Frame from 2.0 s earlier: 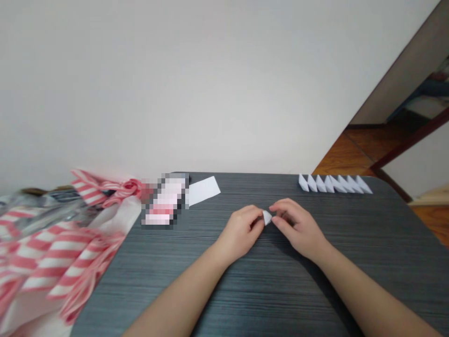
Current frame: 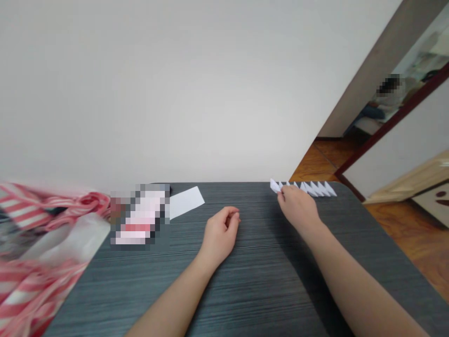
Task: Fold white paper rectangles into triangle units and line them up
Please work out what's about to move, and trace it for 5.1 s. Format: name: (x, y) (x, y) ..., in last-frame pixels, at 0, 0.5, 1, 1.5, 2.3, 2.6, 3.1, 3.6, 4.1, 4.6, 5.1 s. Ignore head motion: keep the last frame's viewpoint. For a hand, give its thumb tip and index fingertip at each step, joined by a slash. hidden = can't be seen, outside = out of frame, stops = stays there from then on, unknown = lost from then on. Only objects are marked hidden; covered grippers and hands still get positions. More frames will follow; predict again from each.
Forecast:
white paper rectangle: (186, 201) (186, 201) (186, 201) (186, 201) (196, 201) (216, 201) (248, 227) (252, 223) stops
left hand: (239, 215)/(240, 213) (238, 215)/(241, 216) (238, 215)/(241, 216) (229, 213)/(232, 208) (206, 207)/(205, 210) (211, 202)/(214, 203) (239, 213)/(243, 222) (244, 216)/(248, 218) (245, 216)/(247, 216) (239, 214)/(247, 217) (247, 220)/(245, 209)
right hand: (281, 193)/(283, 197) (277, 195)/(280, 199) (275, 196)/(280, 201) (263, 222)/(261, 222) (262, 225)/(257, 214) (263, 225)/(257, 214) (257, 227)/(260, 230) (259, 221)/(261, 224) (260, 221)/(259, 223) (264, 220)/(256, 223) (260, 222)/(255, 217)

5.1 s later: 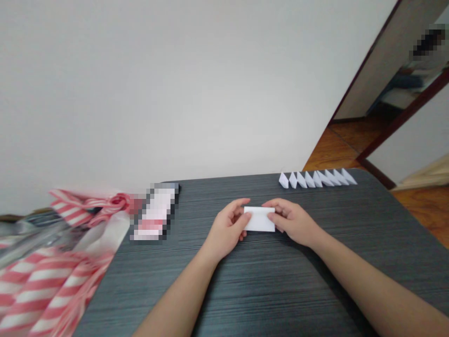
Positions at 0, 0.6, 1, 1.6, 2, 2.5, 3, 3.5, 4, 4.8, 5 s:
white paper rectangle: (260, 219) (260, 216) (260, 214) (261, 216) (268, 228) (269, 228) (270, 232) (268, 229) (267, 227) (264, 222) (263, 220)
left hand: (253, 214)/(251, 203) (251, 212)/(253, 217) (253, 213)/(254, 217) (252, 214)/(252, 228) (260, 224)/(258, 238) (261, 226)/(259, 239) (263, 228)/(260, 242) (261, 226)/(259, 240) (259, 224)/(257, 237) (256, 220)/(254, 234) (255, 219)/(254, 231)
right hand: (267, 216)/(262, 211) (267, 214)/(263, 209) (267, 214)/(264, 207) (267, 215)/(262, 210) (264, 220)/(261, 220) (264, 216)/(262, 221) (263, 219)/(262, 224) (264, 217)/(264, 224) (267, 215)/(265, 222) (271, 211)/(273, 222) (271, 211)/(271, 219)

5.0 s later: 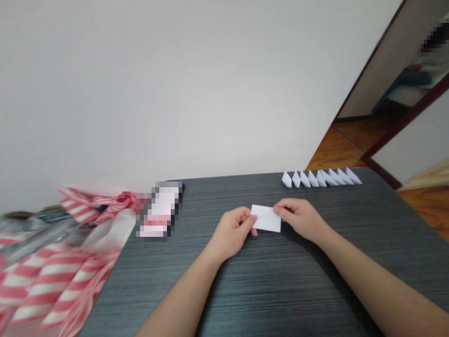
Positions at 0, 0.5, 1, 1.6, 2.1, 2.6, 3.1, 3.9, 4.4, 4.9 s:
white paper rectangle: (266, 218) (266, 222) (264, 233) (265, 228) (269, 229) (265, 227) (260, 218) (265, 225) (265, 219) (264, 221)
left hand: (258, 217)/(257, 230) (257, 216)/(256, 229) (262, 221)/(264, 229) (257, 216)/(256, 227) (258, 216)/(259, 228) (255, 215)/(256, 225) (247, 209)/(247, 217) (259, 218)/(259, 228) (257, 217)/(255, 223) (253, 212)/(258, 215)
right hand: (275, 209)/(274, 218) (275, 211)/(277, 221) (268, 221)/(273, 230) (274, 217)/(277, 226) (272, 217)/(272, 224) (273, 216)/(274, 223) (280, 208)/(278, 215) (272, 213)/(268, 213) (273, 215)/(269, 210) (274, 216)/(267, 217)

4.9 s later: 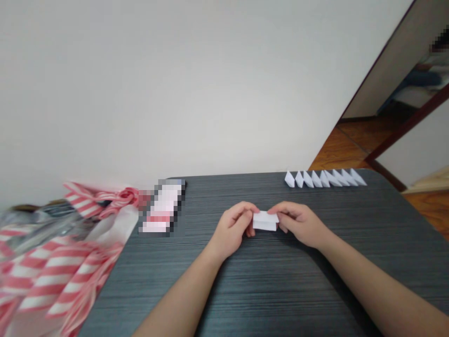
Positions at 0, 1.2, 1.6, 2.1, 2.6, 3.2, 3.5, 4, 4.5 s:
white paper rectangle: (265, 221) (266, 216) (268, 216) (268, 216) (272, 226) (273, 228) (272, 223) (270, 220) (268, 219)
left hand: (254, 211)/(259, 215) (259, 214)/(261, 228) (260, 215)/(261, 228) (261, 216)/(263, 230) (265, 223)/(267, 240) (265, 224)/(267, 241) (264, 222)/(266, 238) (262, 219)/(265, 236) (262, 219)/(263, 233)
right hand: (275, 216)/(268, 217) (272, 218)/(266, 211) (271, 217)/(265, 215) (271, 217)/(266, 214) (268, 218)/(264, 221) (268, 218)/(269, 224) (270, 215)/(271, 223) (271, 215)/(274, 225) (273, 215)/(276, 224)

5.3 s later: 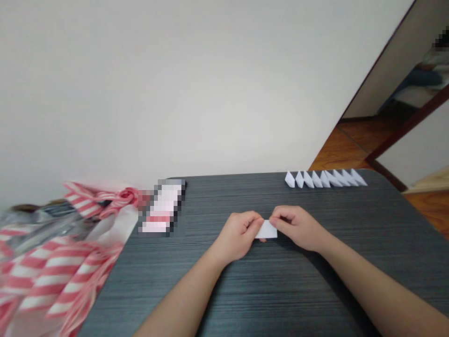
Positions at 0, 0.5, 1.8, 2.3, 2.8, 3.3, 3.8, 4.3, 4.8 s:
white paper rectangle: (266, 229) (266, 228) (267, 229) (267, 227) (267, 233) (266, 219) (265, 220) (265, 221) (269, 220)
left hand: (264, 221)/(265, 238) (262, 219)/(264, 237) (261, 220)/(260, 235) (261, 219)/(261, 233) (264, 224)/(262, 237) (263, 218)/(262, 228) (261, 217)/(263, 230) stops
right hand: (270, 222)/(274, 231) (271, 219)/(275, 229) (271, 220)/(275, 228) (272, 217)/(273, 224) (270, 220)/(273, 228) (272, 215)/(276, 223) (272, 222)/(271, 213) (271, 229)/(269, 230) (273, 218)/(274, 224)

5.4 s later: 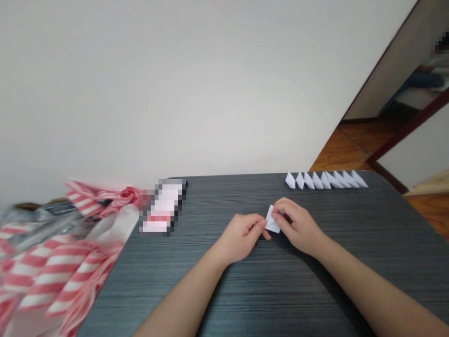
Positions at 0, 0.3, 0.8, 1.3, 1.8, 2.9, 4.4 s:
right hand: (275, 216)/(274, 220) (274, 217)/(274, 220) (273, 219)/(270, 205) (271, 220)/(274, 224) (271, 221)/(276, 229) (271, 221)/(275, 230) (270, 224)/(273, 231)

